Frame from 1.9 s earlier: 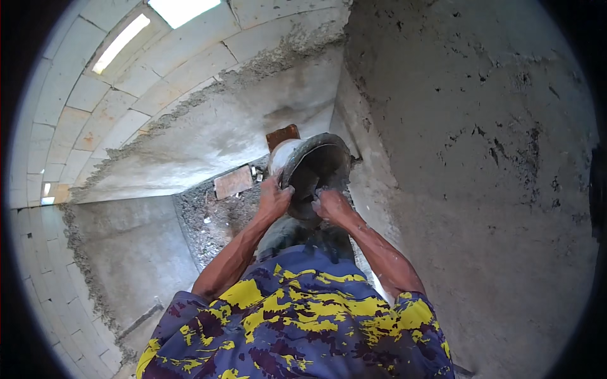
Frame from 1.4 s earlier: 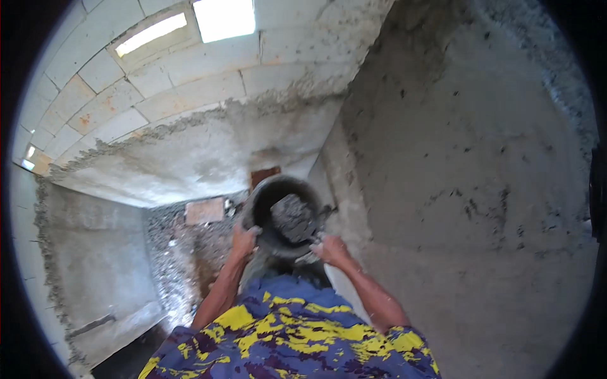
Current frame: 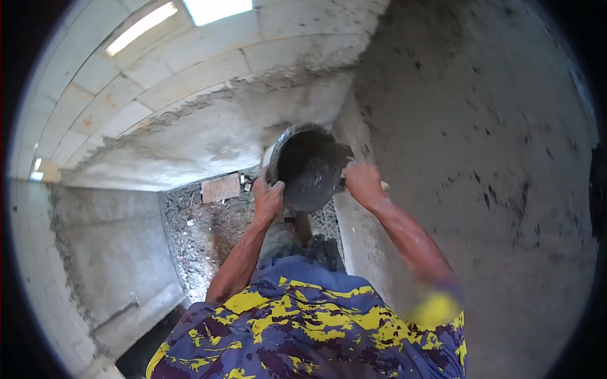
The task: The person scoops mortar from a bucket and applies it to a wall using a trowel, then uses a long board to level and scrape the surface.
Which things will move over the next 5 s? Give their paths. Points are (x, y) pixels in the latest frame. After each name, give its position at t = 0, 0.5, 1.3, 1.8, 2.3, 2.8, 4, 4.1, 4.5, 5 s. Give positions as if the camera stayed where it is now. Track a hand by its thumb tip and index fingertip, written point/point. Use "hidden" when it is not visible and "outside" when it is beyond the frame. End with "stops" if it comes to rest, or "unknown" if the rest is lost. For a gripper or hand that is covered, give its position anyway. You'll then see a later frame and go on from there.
mortar-stained black bucket: (305, 168) (341, 194) (247, 204) (212, 210) (292, 166) (346, 179) (249, 170) (234, 172) (223, 195) (299, 159)
steel trowel with wooden handle: (343, 159) (333, 213) (243, 173) outside (341, 163) (374, 181) (258, 138) (257, 89) outside (328, 152)
left hand: (279, 180)/(276, 162) (310, 200)/(311, 182) (224, 215)/(218, 211) (196, 233)/(185, 225) (265, 177)/(261, 161) (321, 185)/(318, 163) (229, 190)/(222, 184) (218, 198)/(210, 194) (209, 217)/(198, 218) (274, 168)/(269, 154)
right hand: (352, 175)/(352, 176) (333, 223)/(337, 216) (268, 188)/(268, 174) outside (364, 178)/(366, 178) (373, 197)/(375, 196) (288, 149)/(288, 143) (301, 89)/(297, 85) unknown

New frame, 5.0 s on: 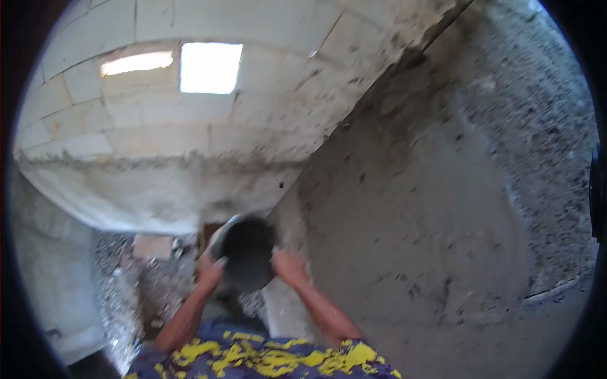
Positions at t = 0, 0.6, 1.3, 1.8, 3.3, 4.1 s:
mortar-stained black bucket: (247, 252) (274, 276) (277, 286) (223, 245) (213, 243) (174, 278)
steel trowel with wooden handle: (273, 248) (298, 274) (264, 295) (256, 242) (412, 68) (416, 68)
left hand: (224, 257)/(219, 242) (247, 280)/(247, 262) (244, 293)/(245, 276) (200, 261)/(197, 244) (190, 253)/(184, 252) (166, 296)/(159, 296)
right hand: (278, 258)/(280, 260) (300, 284)/(300, 282) (267, 311)/(268, 308) (287, 258)/(284, 260) (395, 72)/(401, 75) (409, 73)/(408, 76)

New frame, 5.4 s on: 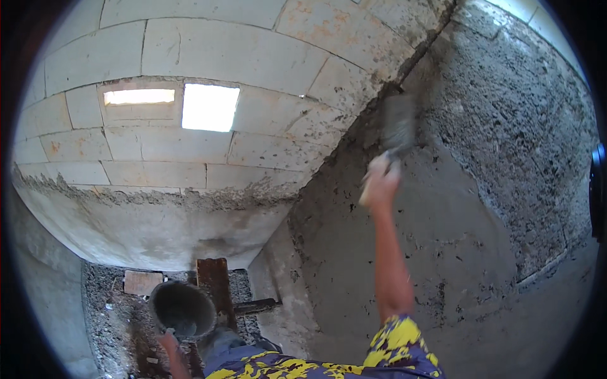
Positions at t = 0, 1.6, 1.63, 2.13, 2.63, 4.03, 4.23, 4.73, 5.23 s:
mortar-stained black bucket: (182, 310) (201, 276) (196, 277) (149, 314) (209, 267) (261, 283) (312, 325) outside (346, 369)
steel trowel with wooden handle: (395, 140) (240, 270) (245, 259) (371, 109) (415, 99) (299, 320) (333, 349) outside (339, 370)
left hand: (172, 327)/(162, 325) (182, 296)/(175, 283) (177, 296)/(170, 283) (142, 329)/(133, 325) (191, 282)/(181, 283) (248, 270)/(249, 263) (306, 310)/(309, 303) (339, 378)/(347, 376) (336, 356)/(342, 353)
right hand: (378, 162)/(376, 164) (273, 283)/(262, 287) (281, 271)/(268, 276) (367, 116)/(362, 119) (403, 108)/(406, 109) (290, 326)/(297, 323) (314, 362)/(314, 363) outside outside

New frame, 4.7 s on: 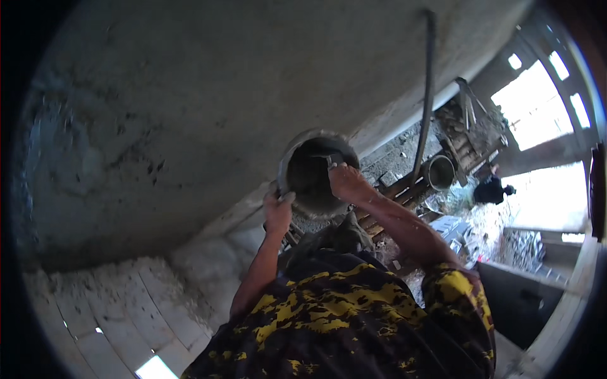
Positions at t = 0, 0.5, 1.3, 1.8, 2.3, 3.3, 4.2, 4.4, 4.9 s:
mortar-stained black bucket: (318, 174) (275, 193) (237, 210) (228, 232) (211, 260) (322, 326) (294, 317) (292, 309) (330, 316)
steel trowel with wooden handle: (328, 159) (283, 193) (262, 203) (233, 199) (226, 269) (132, 297) (77, 251) (65, 252) (87, 264)
left hand: (293, 193)/(289, 180) (260, 215)/(254, 207) (233, 238)/(223, 236) (239, 260)/(221, 255) (217, 292)/(209, 289) (336, 336)/(341, 335) (305, 327)/(314, 331) (304, 322)/(312, 328) (342, 327)/(348, 331)
right hand: (333, 177)/(335, 173) (305, 201)/(299, 196) (274, 208)/(272, 202) (243, 205)/(246, 202) (234, 268)/(239, 266) (128, 291)/(133, 294) (88, 251)/(92, 244) (77, 253)/(81, 245) (96, 267)/(101, 267)

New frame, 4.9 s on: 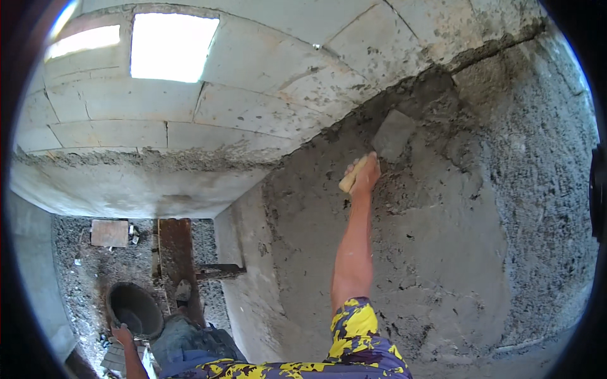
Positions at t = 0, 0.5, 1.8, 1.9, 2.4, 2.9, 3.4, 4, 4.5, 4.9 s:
mortar-stained black bucket: (135, 311) (128, 304) (134, 269) (134, 279) (146, 228) (255, 325) outside outside hidden hidden
steel trowel with wooden handle: (387, 144) (389, 171) (411, 191) (383, 232) outside outside (150, 377) (155, 338) outside (187, 377)
left hand: (122, 320)/(113, 318) (114, 321)/(108, 321) (121, 292)/(113, 287) (123, 300)/(115, 297) (152, 263)/(151, 255) (276, 340)/(282, 333) outside (290, 308)/(294, 302) (237, 308)/(233, 300) (274, 303)/(272, 297)
right hand: (374, 150)/(366, 155) (370, 174)/(364, 178) (396, 197)/(389, 201) (364, 242)/(358, 247) outside outside (157, 373)/(150, 362) (155, 331)/(151, 324) outside outside/(181, 378)

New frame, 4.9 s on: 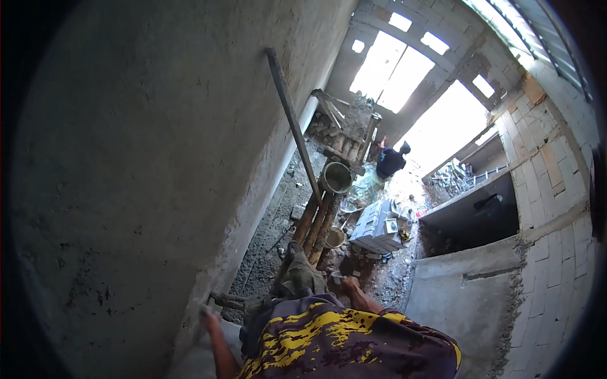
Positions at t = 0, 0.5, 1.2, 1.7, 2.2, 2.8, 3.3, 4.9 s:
steel trowel with wooden handle: (337, 278) (354, 252) (343, 179) hidden hidden hidden hidden hidden
long gray leveling board: (296, 129) (296, 129) (296, 129) (274, 121) (288, 103) (92, 182) (146, 336) (125, 240)
left hand: (207, 303)/(207, 303) (132, 187)/(117, 174) (148, 93)/(126, 81) (173, 97)/(169, 81) (202, 104)/(185, 84) (210, 246)/(185, 241) (138, 349)/(139, 330) (113, 267)/(115, 292)
right hand: (341, 277)/(343, 278) (351, 254)/(348, 258) (342, 184)/(340, 188) (291, 149)/(293, 142) (287, 150)/(290, 144) (150, 254)/(125, 234) (232, 213)/(215, 193) (210, 116)/(206, 99)

